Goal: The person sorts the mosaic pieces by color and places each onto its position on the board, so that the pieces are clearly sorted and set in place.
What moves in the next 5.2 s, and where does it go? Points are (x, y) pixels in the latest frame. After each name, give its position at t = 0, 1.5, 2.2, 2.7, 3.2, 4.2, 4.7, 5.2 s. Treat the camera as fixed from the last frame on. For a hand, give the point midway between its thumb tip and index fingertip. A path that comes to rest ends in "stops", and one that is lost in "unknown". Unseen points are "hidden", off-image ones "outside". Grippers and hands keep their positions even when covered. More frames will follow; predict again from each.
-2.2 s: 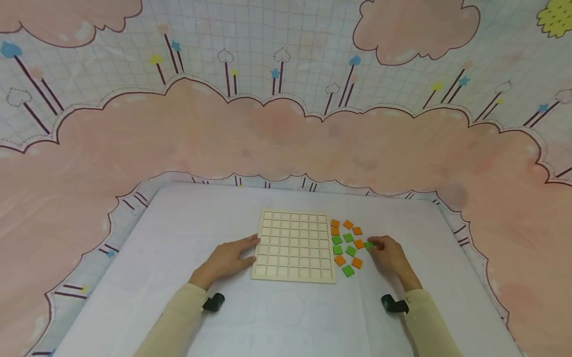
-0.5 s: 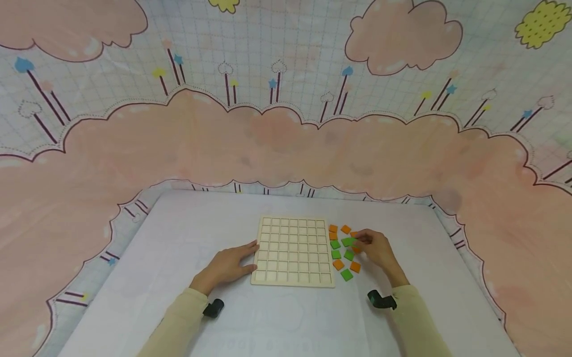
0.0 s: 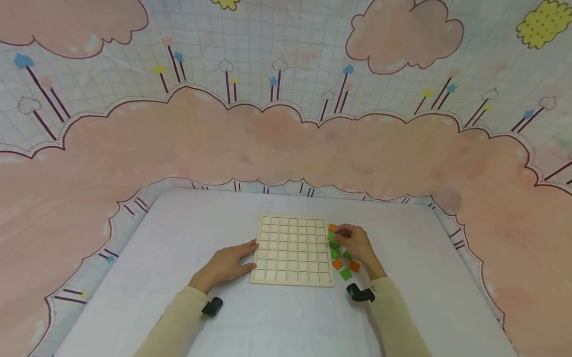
green square mosaic tile: (333, 237) (284, 235) (269, 234) (266, 234) stops
right hand: (328, 235) (280, 232) (266, 231) (262, 231) (260, 232) (261, 230) (268, 226) (278, 225)

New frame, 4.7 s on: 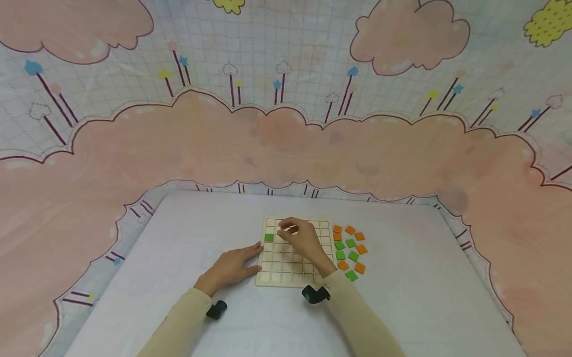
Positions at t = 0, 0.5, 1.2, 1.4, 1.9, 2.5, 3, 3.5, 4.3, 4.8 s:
right hand: (273, 228) (283, 227) (311, 230) (318, 233) (336, 238) (349, 245) (352, 252) (352, 256) (355, 256) (355, 251)

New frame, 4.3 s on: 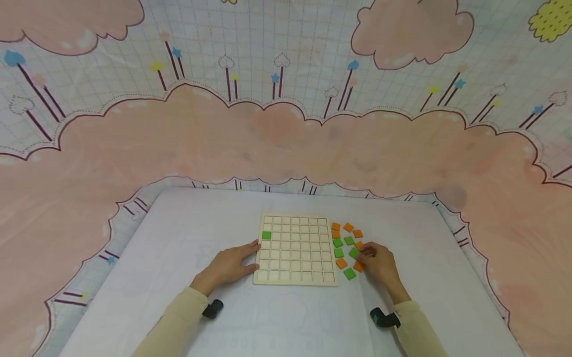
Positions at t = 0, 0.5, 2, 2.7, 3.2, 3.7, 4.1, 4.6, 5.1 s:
green square mosaic tile: (354, 253) (354, 250) (326, 239) (306, 237) (290, 235) (281, 234) (279, 233) stops
right hand: (353, 254) (353, 249) (323, 239) (303, 237) (287, 235) (278, 231) (276, 230) stops

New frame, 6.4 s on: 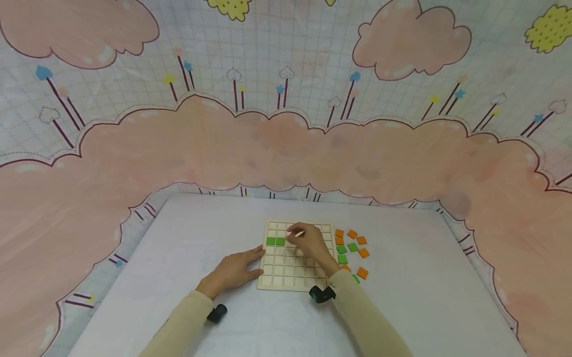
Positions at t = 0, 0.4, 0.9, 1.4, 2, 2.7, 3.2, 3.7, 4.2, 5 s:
right hand: (281, 234) (292, 234) (305, 238) (319, 239) (336, 242) (342, 252) (340, 257) (340, 259) (341, 258) (338, 250)

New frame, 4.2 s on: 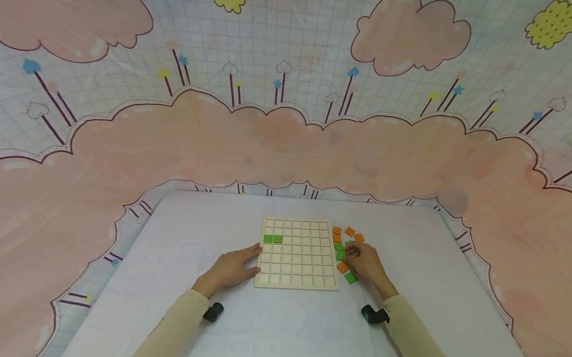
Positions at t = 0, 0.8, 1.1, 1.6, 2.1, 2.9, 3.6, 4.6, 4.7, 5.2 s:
green square mosaic tile: (341, 255) (338, 250) (333, 247) (326, 244) (319, 242) (307, 242) (300, 242) (292, 240) stops
right hand: (338, 255) (336, 248) (331, 244) (324, 242) (317, 241) (304, 241) (297, 240) (289, 238) stops

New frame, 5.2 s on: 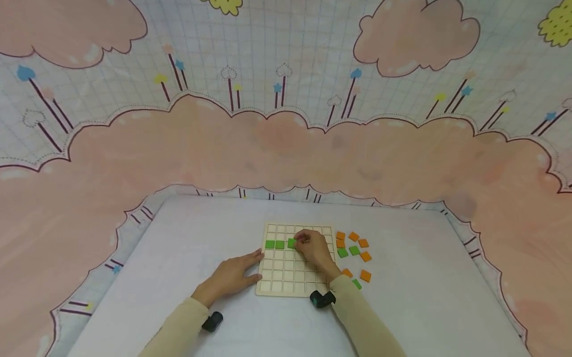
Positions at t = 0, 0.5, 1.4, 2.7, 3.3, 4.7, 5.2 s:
right hand: (288, 241) (287, 242) (286, 243) (304, 239) (320, 242) (349, 248) (350, 248)

